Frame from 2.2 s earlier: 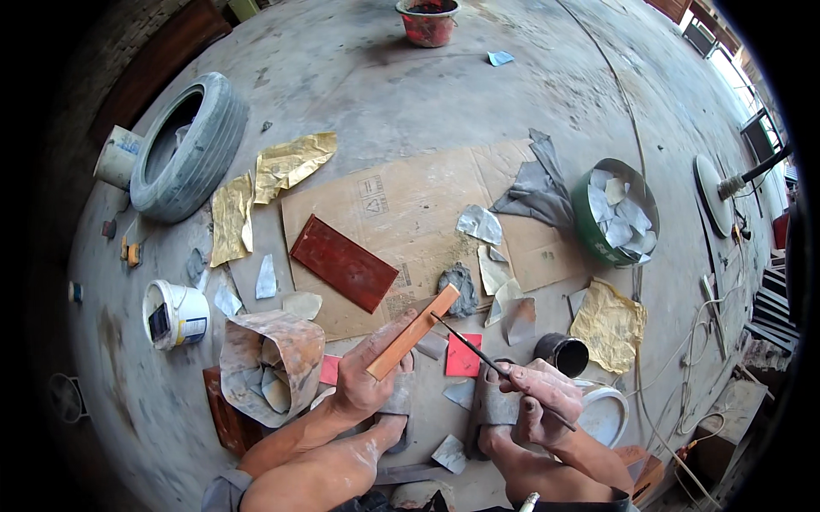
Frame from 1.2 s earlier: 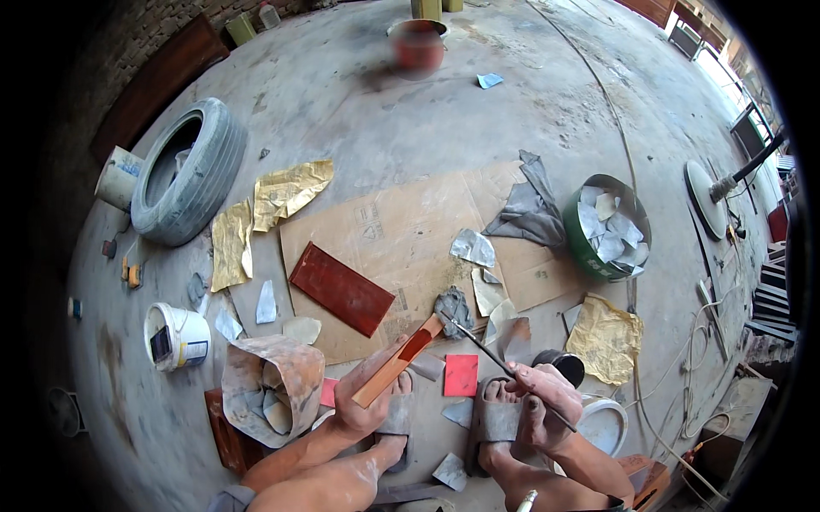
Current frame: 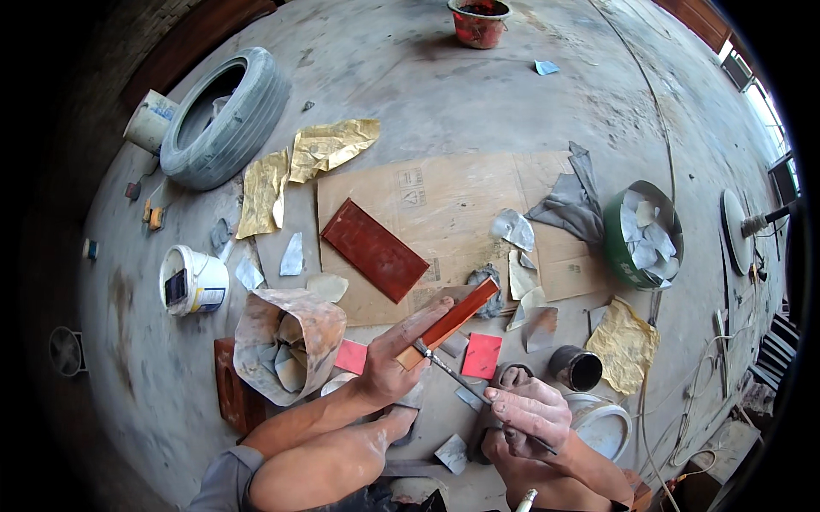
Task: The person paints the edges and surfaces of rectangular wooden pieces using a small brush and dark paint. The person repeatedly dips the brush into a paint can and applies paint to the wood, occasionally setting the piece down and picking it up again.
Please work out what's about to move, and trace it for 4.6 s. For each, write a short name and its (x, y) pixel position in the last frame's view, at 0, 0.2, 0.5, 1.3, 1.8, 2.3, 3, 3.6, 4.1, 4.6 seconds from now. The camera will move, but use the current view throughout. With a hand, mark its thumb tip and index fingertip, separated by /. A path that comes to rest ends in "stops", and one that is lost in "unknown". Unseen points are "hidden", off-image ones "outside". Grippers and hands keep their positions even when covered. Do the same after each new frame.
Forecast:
red-brown wooden panel: (446, 323) (443, 321) (443, 326) (434, 320) (439, 313) (440, 312) (435, 311) (437, 310) (416, 301) (414, 304)
thin paintbrush: (487, 401) (474, 410) (513, 374) (529, 361) (477, 405) (471, 411) (479, 400) (488, 385) (494, 393) (490, 400)
left hand: (429, 348)/(439, 310) (430, 350)/(437, 310) (428, 352)/(438, 313) (417, 340)/(432, 310) (417, 340)/(433, 304) (417, 338)/(431, 302) (414, 337)/(425, 309) (423, 335)/(430, 310) (418, 334)/(429, 293) (408, 333)/(432, 300)
right hand: (503, 418)/(493, 405) (497, 425)/(483, 413) (528, 397)/(521, 380) (538, 385)/(535, 365) (496, 421)/(486, 410) (492, 426)/(480, 414) (497, 416)/(489, 403) (504, 406)/(496, 393) (512, 412)/(502, 400) (508, 417)/(497, 404)

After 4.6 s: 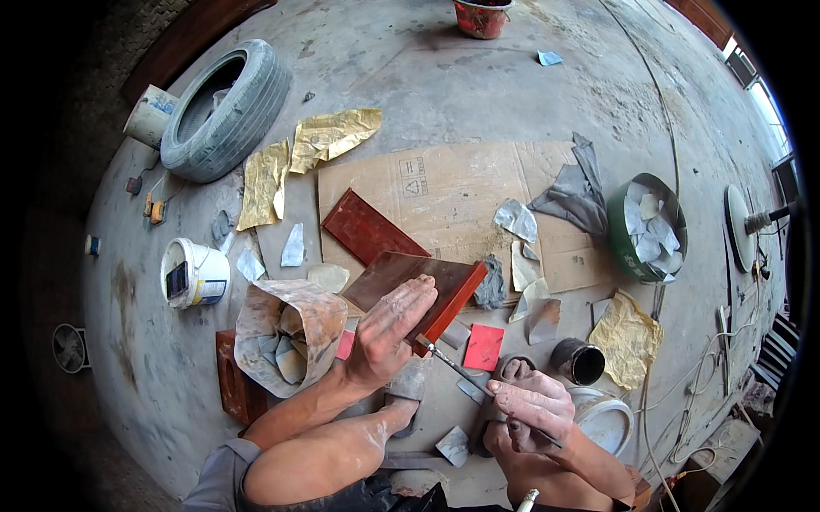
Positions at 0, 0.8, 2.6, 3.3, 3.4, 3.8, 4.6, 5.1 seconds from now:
red-brown wooden panel: (415, 294) (474, 337) (421, 322) (415, 318) (416, 316) (433, 283) (460, 301) (459, 326)
thin paintbrush: (491, 393) (546, 327) (559, 331) (543, 349) (541, 351) (574, 329) (552, 344) (562, 343)
left hand: (409, 324)/(433, 291) (447, 391)/(471, 388) (412, 312)/(425, 303) (409, 307)/(420, 301) (411, 305)/(422, 297) (416, 300)/(424, 284) (448, 338)/(476, 297) (444, 324)/(445, 313)
right hand: (509, 410)/(498, 397) (545, 312)/(527, 311) (581, 359)/(566, 329) (568, 360)/(547, 346) (569, 361)/(547, 348) (576, 351)/(565, 329) (540, 321)/(531, 318) (540, 329)/(534, 327)

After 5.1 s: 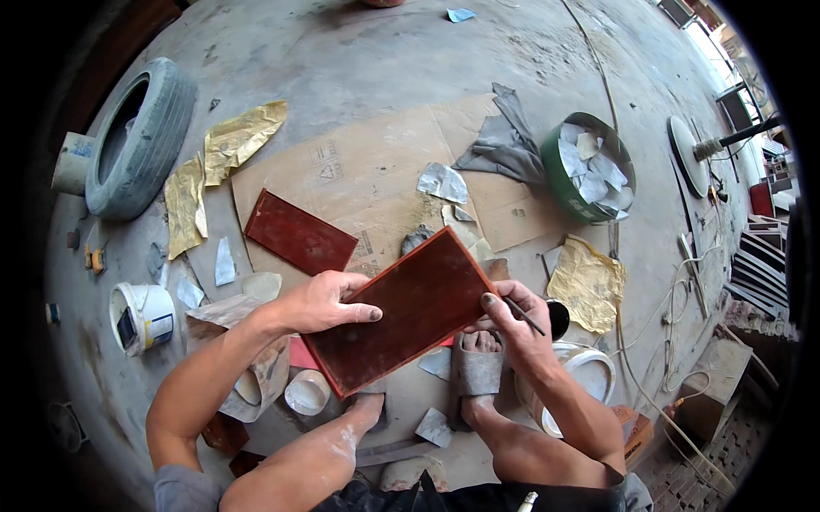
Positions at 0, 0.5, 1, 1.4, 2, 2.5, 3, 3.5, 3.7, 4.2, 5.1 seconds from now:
red-brown wooden panel: (398, 311) (366, 308) (363, 318) (362, 319) (363, 320) (364, 322) (364, 323) (364, 321) (364, 319) (362, 317) (357, 309)
thin paintbrush: (515, 307) (529, 293) (509, 323) (505, 319) (503, 322) (503, 323) (499, 326) (494, 333) (489, 338) (478, 348) (455, 373)
left hand: (381, 313)/(382, 300) (348, 299)/(359, 290) (343, 312)/(356, 300) stops
right hand: (487, 297)/(481, 295) (574, 305)/(531, 283) (525, 325)/(510, 316) (520, 324)/(505, 314) (516, 324)/(501, 316) (515, 326)/(501, 318) (512, 329)/(497, 321) (506, 335)/(492, 328) (500, 340)/(487, 332) (492, 351)/(478, 344) (473, 376)/(456, 371)

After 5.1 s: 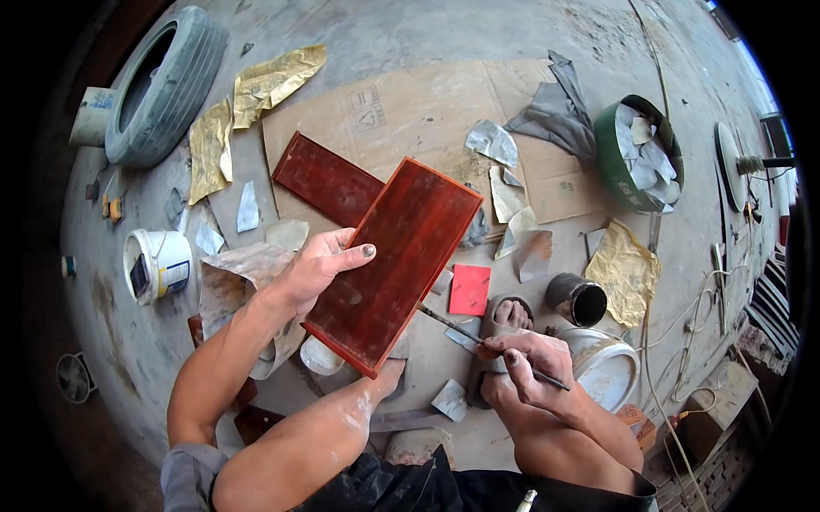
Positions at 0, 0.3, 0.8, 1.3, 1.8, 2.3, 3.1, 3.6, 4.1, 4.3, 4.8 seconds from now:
red-brown wooden panel: (393, 265) (394, 261) (391, 254) (388, 251) (388, 253) (387, 256) (389, 256) (390, 257) (395, 261) (389, 279) (392, 305)
thin paintbrush: (493, 348) (488, 355) (479, 364) (474, 379) (476, 378) (481, 361) (478, 373) (478, 366) (499, 339) (542, 297) (534, 293)
left hand: (375, 249)/(388, 244) (375, 244)/(388, 239) (371, 234)/(384, 234) (368, 232)/(383, 226) (369, 230)/(384, 229) (368, 234)/(383, 232) (370, 234)/(384, 232) (370, 237)/(384, 236) (376, 251)/(388, 244) (367, 276)/(378, 267) (371, 302)/(379, 292)
right hand: (512, 354)/(495, 346) (504, 360)/(489, 353) (494, 372)/(479, 363) (488, 383)/(474, 377) (493, 382)/(478, 378) (498, 370)/(483, 364) (497, 377)/(480, 373) (498, 371)/(479, 366) (519, 342)/(502, 336) (556, 314)/(545, 296) (546, 301)/(533, 289)

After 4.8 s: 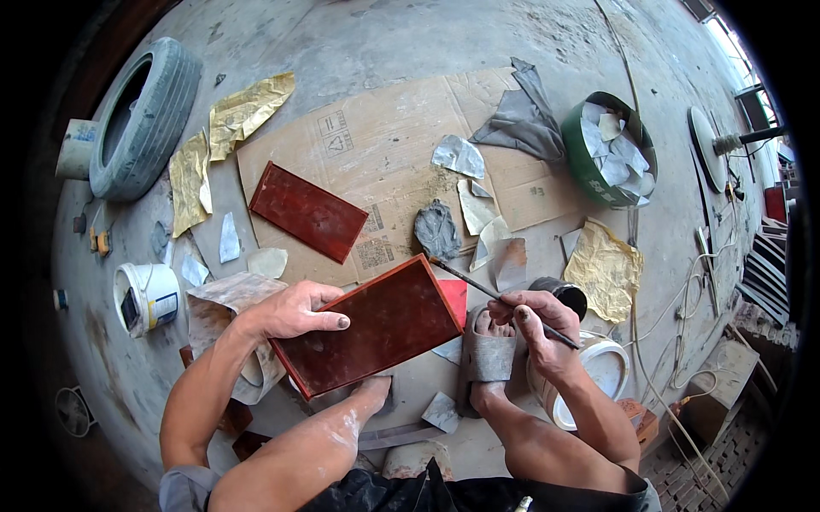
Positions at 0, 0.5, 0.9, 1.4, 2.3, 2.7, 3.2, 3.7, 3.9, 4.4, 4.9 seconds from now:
red-brown wooden panel: (369, 326) (370, 330) (369, 329) (365, 324) (358, 313) (346, 303) (405, 340) (425, 294) (443, 260) (482, 245) (496, 239)
thin paintbrush: (505, 302) (502, 304) (502, 308) (501, 315) (509, 331) (533, 338) (463, 317) (502, 314) (527, 310) (557, 318) (562, 311)
cigarette: (524, 504) (524, 504) (524, 504) (524, 504) (524, 504) (524, 504) (524, 504) (524, 504) (524, 504) (483, 455) (374, 296)
left hand: (347, 325)/(356, 314) (351, 329)/(359, 318) (350, 326)/(359, 315) (346, 323)/(356, 309) (337, 310)/(348, 298) (330, 300)/(340, 291) (394, 335)/(397, 322) (390, 308)/(407, 273) outside/(464, 474) outside/(461, 469) (371, 354)/(388, 307)
right hand: (516, 309)/(503, 298) (513, 310)/(499, 298) (511, 314)/(499, 304) (510, 320)/(499, 311) (518, 337)/(507, 327) (538, 331)/(523, 323) (453, 335)/(449, 320) (473, 307)/(471, 312) (495, 288)/(485, 289) (530, 282)/(517, 283) (542, 279)/(528, 278)

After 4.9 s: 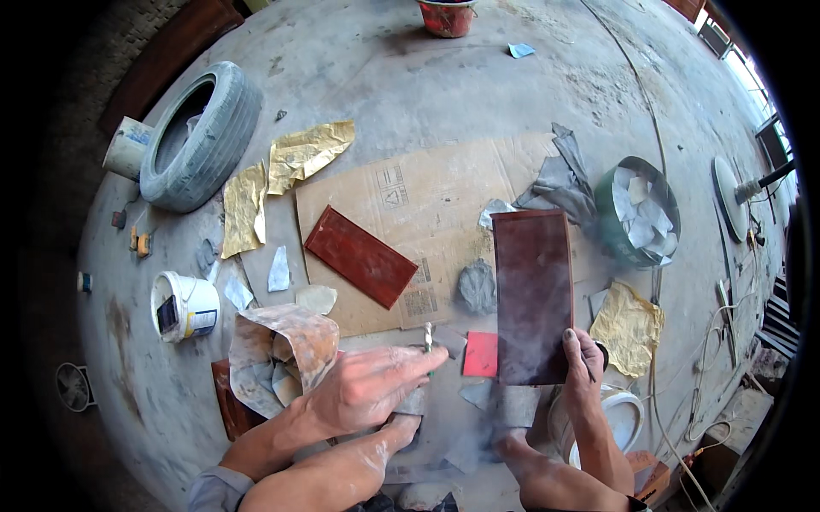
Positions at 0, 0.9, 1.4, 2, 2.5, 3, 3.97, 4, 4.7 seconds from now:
red-brown wooden panel: (533, 297) (533, 301) (538, 299) (542, 300) (546, 300) (543, 302) (545, 303) (546, 302) (552, 300)
cigarette: (428, 339) (500, 487) (506, 486) (513, 480) (455, 316) (519, 476) (448, 323) (438, 321) hidden
left hand: (420, 388)/(444, 348) outside outside outside/(483, 496) (444, 368)/(462, 344) outside (436, 348)/(445, 336) (430, 343)/(436, 336) (408, 17)/(411, 23)

